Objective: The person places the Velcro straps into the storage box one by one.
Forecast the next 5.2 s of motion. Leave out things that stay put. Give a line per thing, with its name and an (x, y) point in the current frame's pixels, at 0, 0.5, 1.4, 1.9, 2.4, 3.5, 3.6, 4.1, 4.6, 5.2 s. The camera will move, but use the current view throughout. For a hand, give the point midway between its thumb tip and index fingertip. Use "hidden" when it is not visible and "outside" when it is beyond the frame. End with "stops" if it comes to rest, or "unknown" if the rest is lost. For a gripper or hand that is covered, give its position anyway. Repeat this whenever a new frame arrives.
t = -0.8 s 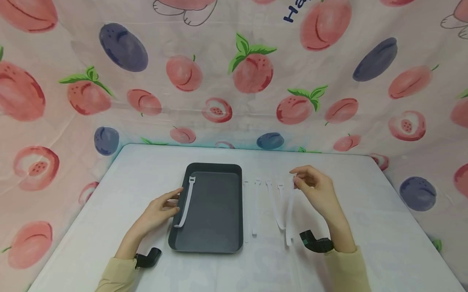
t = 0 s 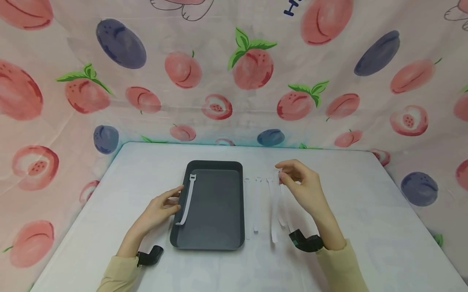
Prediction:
white Velcro strap: (275, 205) (259, 203) (229, 195) (215, 195) (207, 197) (196, 199) stops
right hand: (278, 171) (261, 167) (233, 158) (220, 159) (212, 162) (203, 168) (202, 169) (202, 172) stops

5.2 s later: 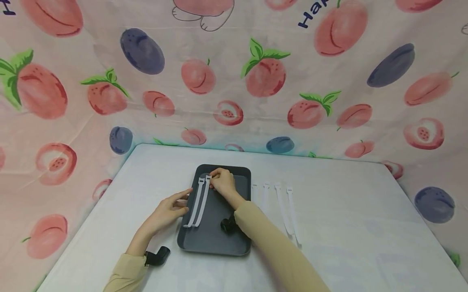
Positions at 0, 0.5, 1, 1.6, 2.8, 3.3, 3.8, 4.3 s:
right hand: (212, 178) (211, 178) (212, 177) (212, 179) (220, 186) (230, 187) (245, 190) (261, 193)

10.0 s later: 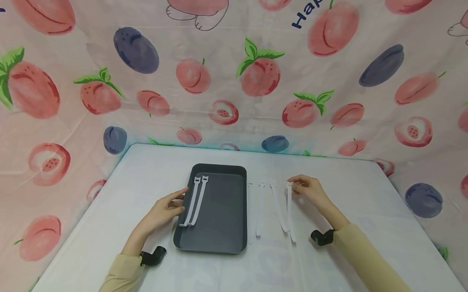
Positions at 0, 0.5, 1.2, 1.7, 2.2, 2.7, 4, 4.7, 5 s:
white Velcro strap: (290, 212) (290, 212) (293, 213) (297, 217) (303, 221) (304, 221) (271, 216) (252, 212) (245, 209)
right hand: (292, 183) (295, 183) (301, 186) (309, 187) (316, 187) (316, 187) (284, 179) (264, 172) (256, 169)

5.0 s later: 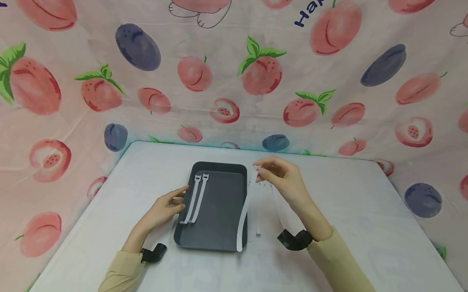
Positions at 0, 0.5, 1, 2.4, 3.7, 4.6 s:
white Velcro strap: (246, 207) (235, 206) (220, 205) (205, 203) (205, 208) (204, 208)
right hand: (257, 168) (245, 166) (231, 167) (216, 169) (212, 179) (212, 181)

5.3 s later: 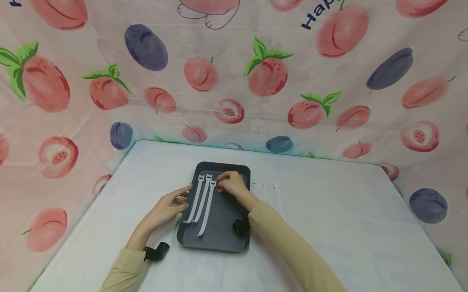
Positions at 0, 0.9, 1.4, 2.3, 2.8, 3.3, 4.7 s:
right hand: (219, 181) (225, 180) (231, 184) (254, 192) (269, 195) (282, 196) (287, 186)

